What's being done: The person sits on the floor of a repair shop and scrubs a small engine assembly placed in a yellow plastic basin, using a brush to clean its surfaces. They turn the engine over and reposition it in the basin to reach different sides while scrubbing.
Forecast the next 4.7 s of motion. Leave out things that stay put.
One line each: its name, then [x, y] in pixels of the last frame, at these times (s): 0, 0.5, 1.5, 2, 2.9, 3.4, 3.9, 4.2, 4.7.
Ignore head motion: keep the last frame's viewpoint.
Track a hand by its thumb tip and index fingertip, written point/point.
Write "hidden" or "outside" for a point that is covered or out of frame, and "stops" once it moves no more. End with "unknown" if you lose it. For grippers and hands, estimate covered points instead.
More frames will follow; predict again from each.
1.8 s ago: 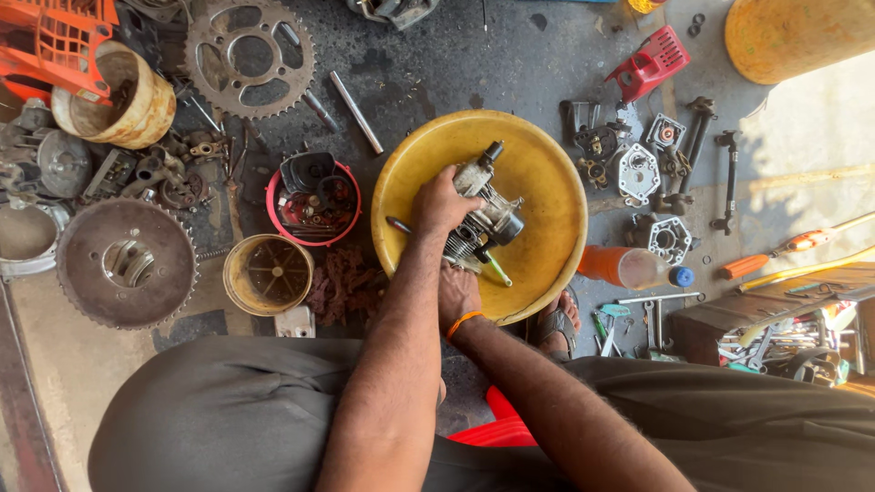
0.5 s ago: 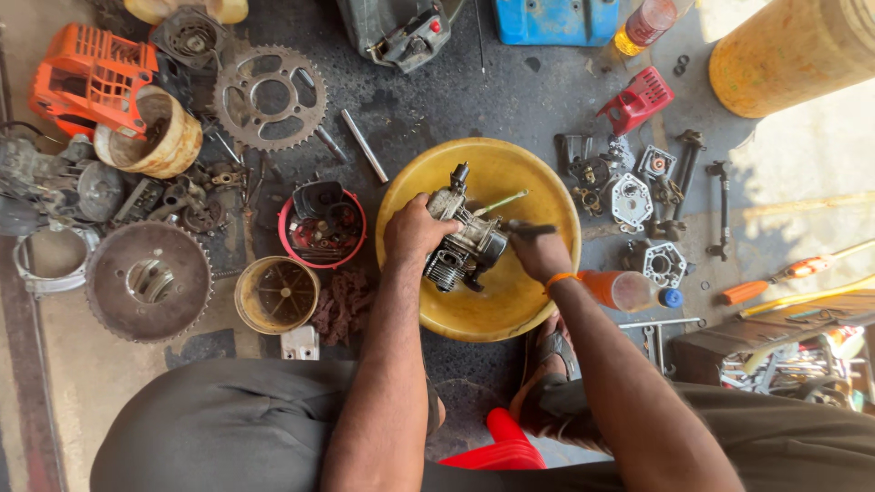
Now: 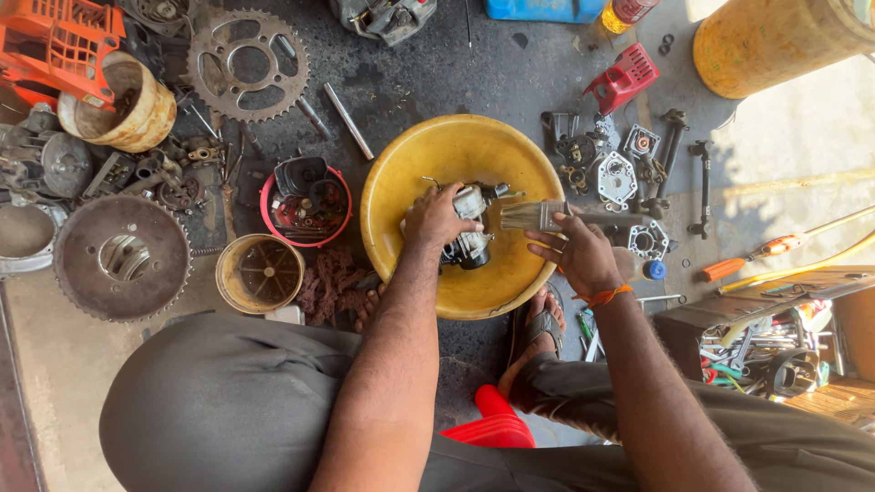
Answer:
black-handled cleaning brush: [563, 216] [498, 263] [514, 240] [506, 242] [516, 228] [514, 254] [491, 277] [506, 256] [532, 226]
left hand: [480, 230]/[458, 183] [483, 225]/[455, 184] [486, 221]/[457, 183] [483, 221]/[452, 184] [469, 210]/[446, 180] [476, 210]/[444, 176] stops
right hand: [562, 216]/[548, 208] [483, 262]/[478, 243] [500, 240]/[493, 228] [497, 246]/[491, 236] [495, 227]/[486, 228] [484, 244]/[480, 229] [484, 259]/[470, 237] [493, 238]/[487, 228] [505, 227]/[505, 218]

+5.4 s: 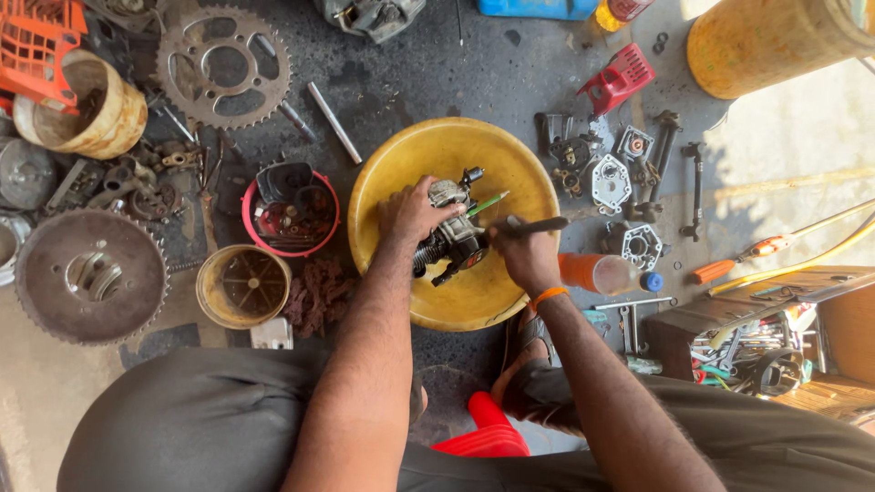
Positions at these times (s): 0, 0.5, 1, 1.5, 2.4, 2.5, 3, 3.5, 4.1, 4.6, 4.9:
small metal engine assembly: [451, 228] [448, 226] [447, 235] [449, 239] [454, 237] [454, 236] [453, 236] [457, 238] [454, 236] [431, 212] [430, 215]
black-handled cleaning brush: [521, 228] [523, 235] [517, 231] [496, 235] [476, 257] [515, 229] [469, 274] [482, 269] [528, 242] [474, 236] [487, 246]
left hand: [465, 211]/[434, 178] [463, 210]/[431, 181] [451, 190]/[429, 186] [461, 199]/[447, 187] [471, 201]/[455, 191] [468, 198]/[451, 188] [469, 201]/[454, 190] [469, 204]/[453, 192] [465, 201]/[445, 186] [407, 204]/[381, 236] [407, 210]/[376, 256]
right hand: [495, 234]/[494, 235] [497, 231]/[497, 225] [485, 221]/[474, 227] [467, 232]/[463, 212] [467, 235]/[468, 233] [474, 222]/[473, 218] [462, 253]/[460, 236] [474, 256]/[466, 231] [505, 229]/[506, 216] [464, 218]/[474, 200] [463, 239]/[460, 229]

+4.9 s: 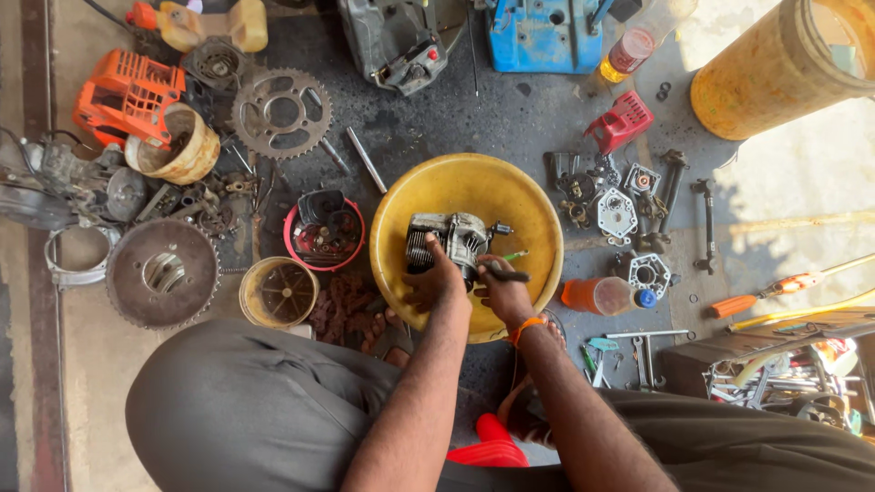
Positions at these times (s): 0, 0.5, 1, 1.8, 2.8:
small metal engine assembly: [450, 245] [452, 245] [448, 239] [460, 240] [471, 237]
black-handled cleaning brush: [500, 273] [500, 285] [469, 304] [520, 248] [496, 270]
left hand: [428, 238]/[400, 281] [448, 233]/[416, 256] [438, 232]/[421, 239] [441, 221]/[431, 230] [460, 221]/[457, 233]
right hand: [478, 266]/[476, 258] [475, 289]/[472, 283] [479, 285]/[476, 267] [486, 249]/[483, 240] [484, 253]/[473, 232]

